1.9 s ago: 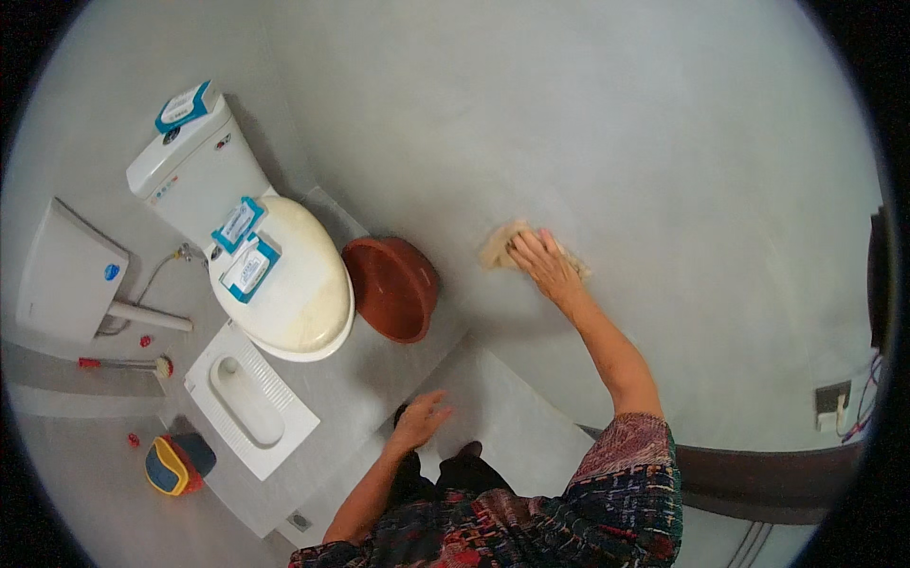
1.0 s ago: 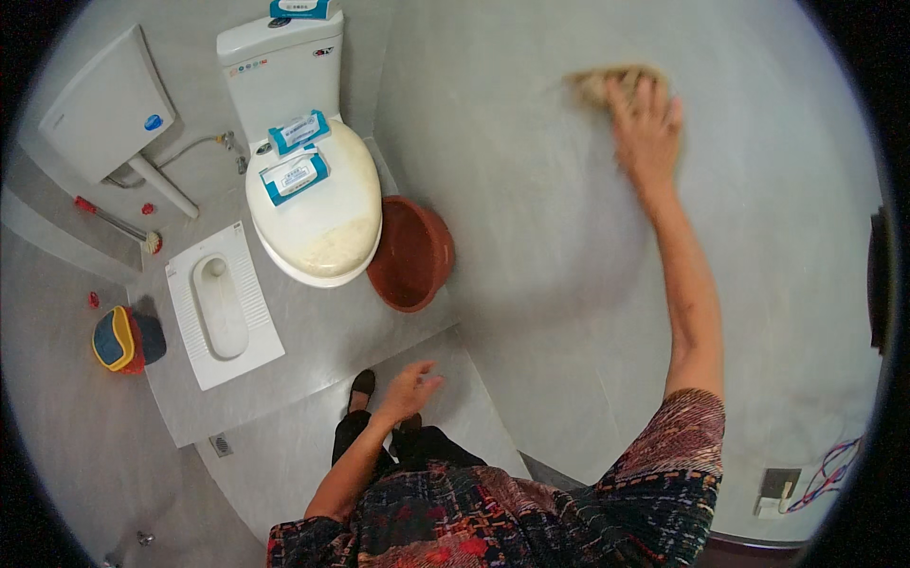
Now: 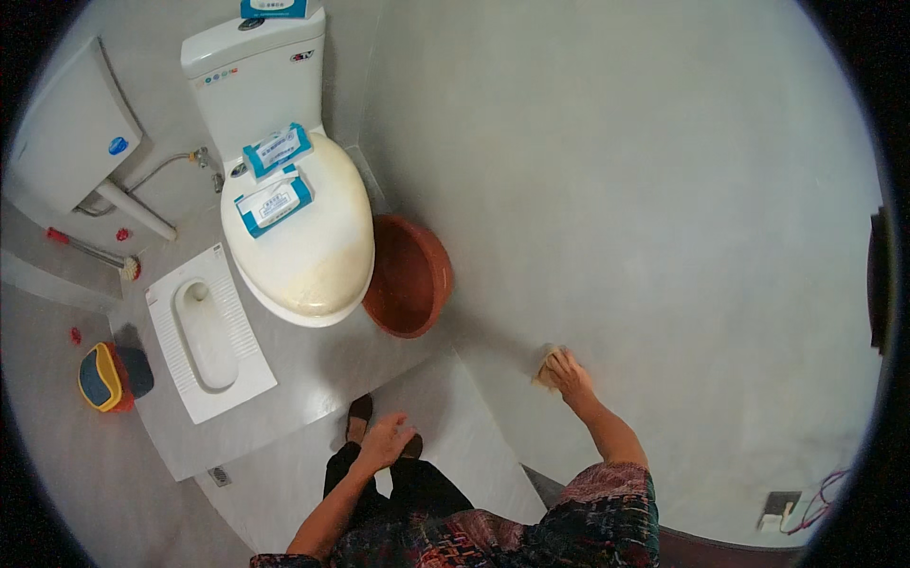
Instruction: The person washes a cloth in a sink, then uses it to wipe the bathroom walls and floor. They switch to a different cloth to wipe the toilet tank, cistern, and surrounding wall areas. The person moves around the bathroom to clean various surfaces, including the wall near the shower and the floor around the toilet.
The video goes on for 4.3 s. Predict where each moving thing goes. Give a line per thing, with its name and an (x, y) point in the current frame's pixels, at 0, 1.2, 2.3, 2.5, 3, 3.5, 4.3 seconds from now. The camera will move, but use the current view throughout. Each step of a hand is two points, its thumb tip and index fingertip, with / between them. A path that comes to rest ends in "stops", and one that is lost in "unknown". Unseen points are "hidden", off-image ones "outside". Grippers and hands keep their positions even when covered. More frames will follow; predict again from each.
beige cleaning cloth: (550, 368) (523, 311) (669, 494) (630, 489) (601, 398) (603, 475) (658, 460)
left hand: (413, 431)/(404, 415) (400, 420)/(390, 405) (534, 448)/(540, 429) (631, 428)/(661, 410) (690, 431)/(732, 427) (698, 415)/(744, 401) (627, 422)/(665, 401)
right hand: (562, 377)/(549, 358) (538, 324)/(530, 305) (651, 501)/(669, 500) (636, 475)/(637, 479) (616, 398)/(616, 398) (613, 467)/(610, 467) (636, 441)/(656, 441)

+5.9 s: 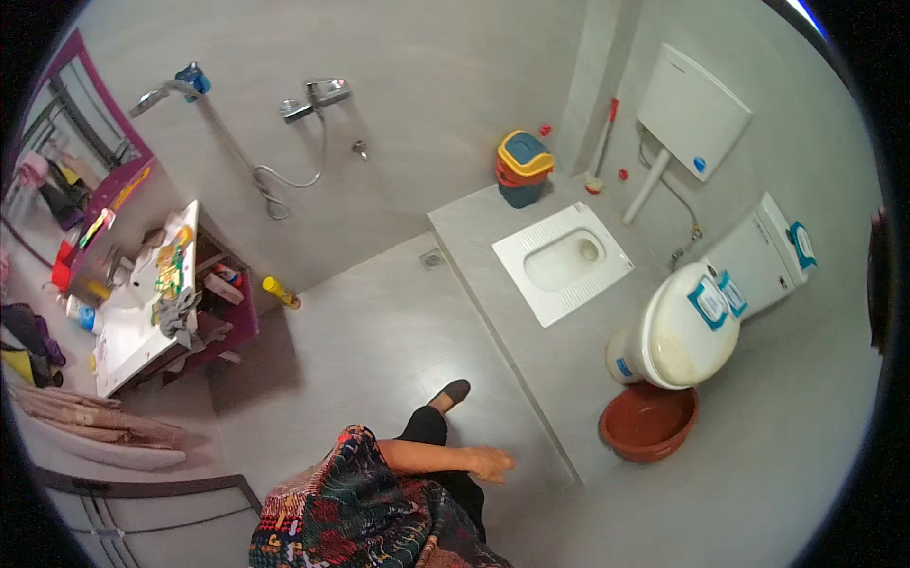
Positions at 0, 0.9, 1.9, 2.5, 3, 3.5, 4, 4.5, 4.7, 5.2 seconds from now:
beige cleaning cloth: hidden hidden outside (618, 560) (599, 457) (622, 438) (643, 420) (661, 401) stops
gray towel: (178, 314) hidden (382, 382) (463, 347) (577, 270) (674, 287) (809, 349) (840, 392) hidden hidden
left hand: (501, 481)/(510, 467) (216, 282)/(197, 269) (380, 379)/(388, 366) (474, 362)/(464, 360) (581, 284)/(575, 284) (674, 286)/(668, 293) (813, 326)/(804, 337) (857, 368)/(853, 367) unknown
right hand: outside outside outside (624, 553)/(630, 547) (617, 466)/(619, 463) (695, 347)/(705, 349) (798, 366)/(809, 363) (840, 430)/(842, 432) unknown

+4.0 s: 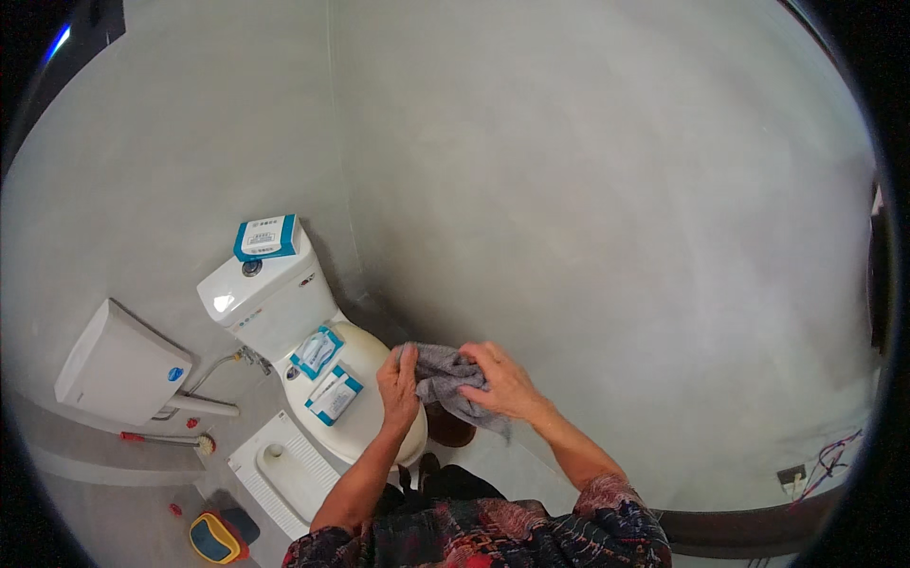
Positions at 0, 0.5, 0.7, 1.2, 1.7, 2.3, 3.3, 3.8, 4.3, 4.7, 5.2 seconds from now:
beige cleaning cloth: (453, 418) (430, 401) stops
gray towel: (449, 379) (531, 317) (593, 272) (574, 185) (684, 205) (482, 121) (545, 86) (448, 147) (419, 65) (375, 113) (380, 129)
left hand: (412, 348)/(421, 360) (527, 307)/(513, 301) (558, 241)/(551, 238) (501, 148)/(469, 120) (506, 184)/(479, 151) (448, 229)/(450, 217) (263, 175)/(254, 151) (241, 142)/(236, 111) stops
right hand: (465, 390)/(460, 355) (583, 321)/(584, 305) (642, 276)/(660, 259) (542, 204)/(524, 170) (660, 191)/(668, 147) (473, 129)/(438, 118) (517, 75)/(495, 42) (442, 154)/(427, 140) (394, 71)/(377, 53) (354, 107)/(360, 95) (370, 149)/(364, 133)

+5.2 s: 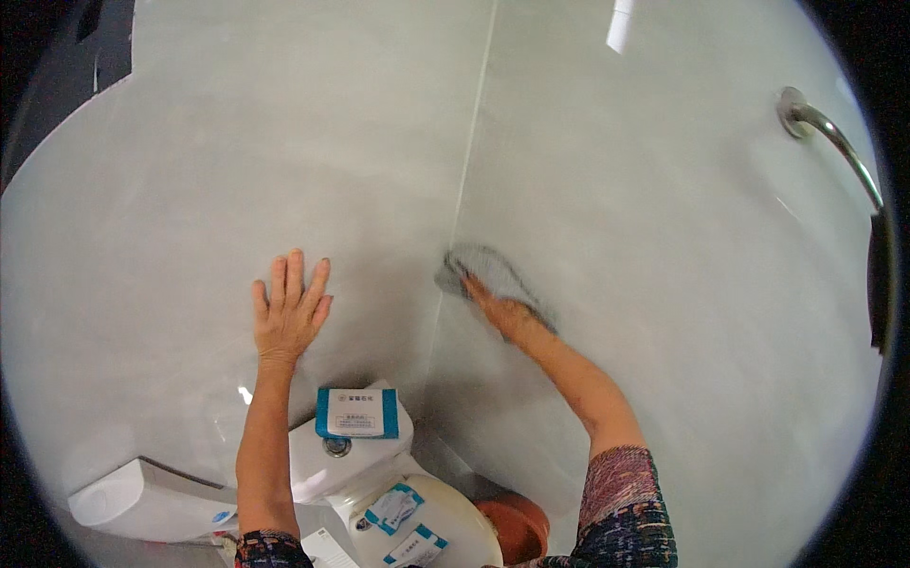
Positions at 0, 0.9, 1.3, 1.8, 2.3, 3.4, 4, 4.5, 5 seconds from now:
gray towel: (491, 283) (733, 260) (551, 156) (648, 217) (742, 214) (810, 377) (648, 293) (655, 202) (548, 199)
left hand: (326, 296)/(325, 262) (325, 293)/(323, 260) (327, 292)/(328, 256) (321, 303)/(319, 276) (322, 309)/(322, 287) (321, 311)/(318, 290) (325, 308)/(323, 281) (326, 301)/(322, 270) (328, 294)/(326, 260)
right hand: (479, 307)/(471, 285) (706, 247)/(740, 214) (526, 162)/(521, 127) (630, 217)/(626, 184) (737, 178)/(736, 156) (806, 337)/(827, 333) (623, 293)/(617, 257) (626, 202)/(625, 155) (521, 183)/(523, 153)

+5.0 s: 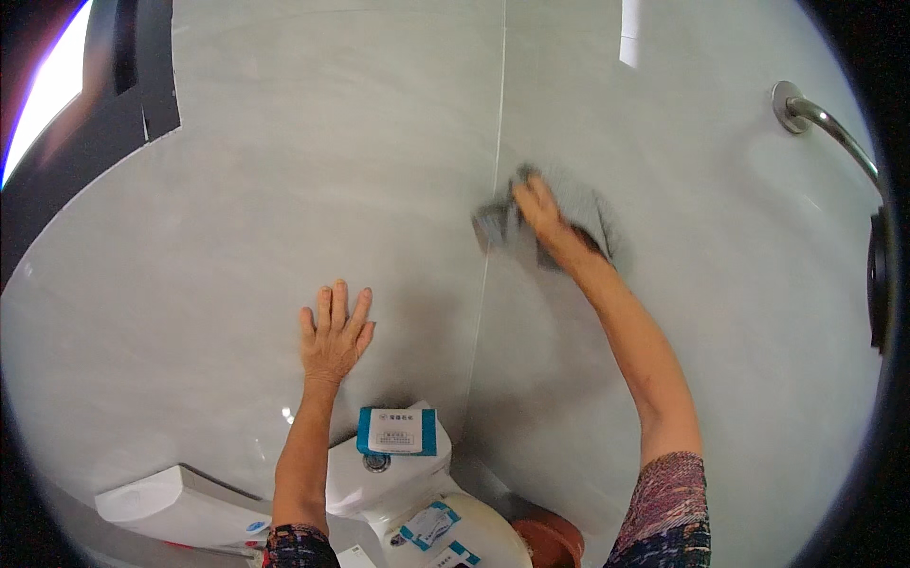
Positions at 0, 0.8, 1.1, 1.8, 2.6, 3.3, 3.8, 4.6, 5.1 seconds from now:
gray towel: (547, 217) (443, 222) (313, 188) (338, 161) (465, 239) (453, 279) (452, 359) (319, 264) (256, 189)
left hand: (367, 323)/(364, 292) (370, 325)/(367, 296) (368, 325)/(364, 296) (374, 325)/(370, 295) (376, 325)/(372, 295) (370, 323)/(367, 293) (374, 324)/(369, 293) (190, 348)/(150, 330) (181, 343)/(141, 325)
right hand: (523, 207)/(521, 181) (414, 214)/(442, 183) (285, 218)/(269, 164) (292, 170)/(304, 127) (439, 216)/(468, 204) (438, 255)/(471, 247) (441, 346)/(460, 348) (291, 266)/(301, 231) (218, 200)/(210, 155)

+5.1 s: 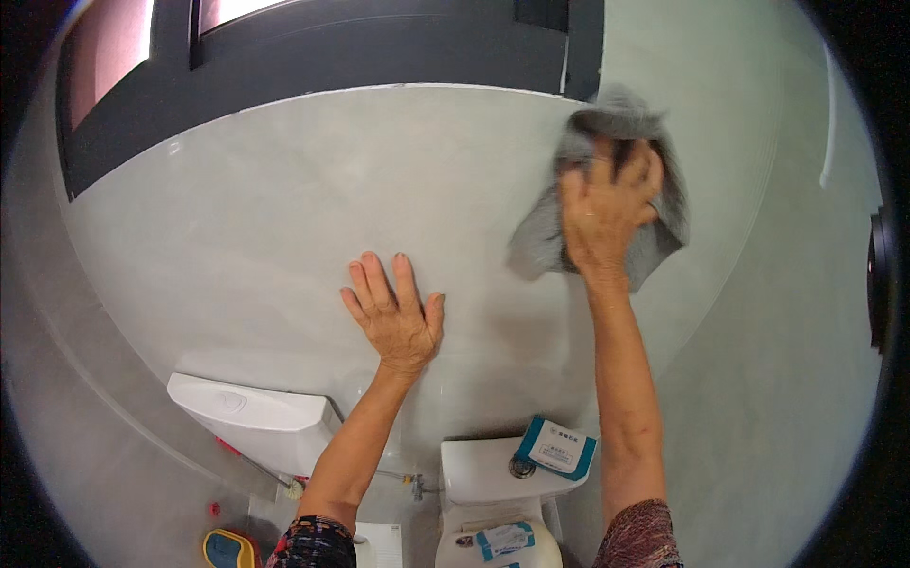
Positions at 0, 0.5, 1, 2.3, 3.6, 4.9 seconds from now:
gray towel: (607, 193) (561, 276) (521, 256) (279, 167) (359, 181) (303, 211)
left hand: (435, 293)/(398, 257) (443, 286)/(408, 247) (456, 279)/(417, 236) (452, 302)/(423, 270) (412, 197)/(365, 147) (348, 207)/(302, 160)
right hand: (555, 181)/(570, 137) (548, 274)/(540, 235) (531, 235)/(507, 196) (275, 180)/(232, 138) (417, 155)/(409, 99) (525, 150)/(551, 103)

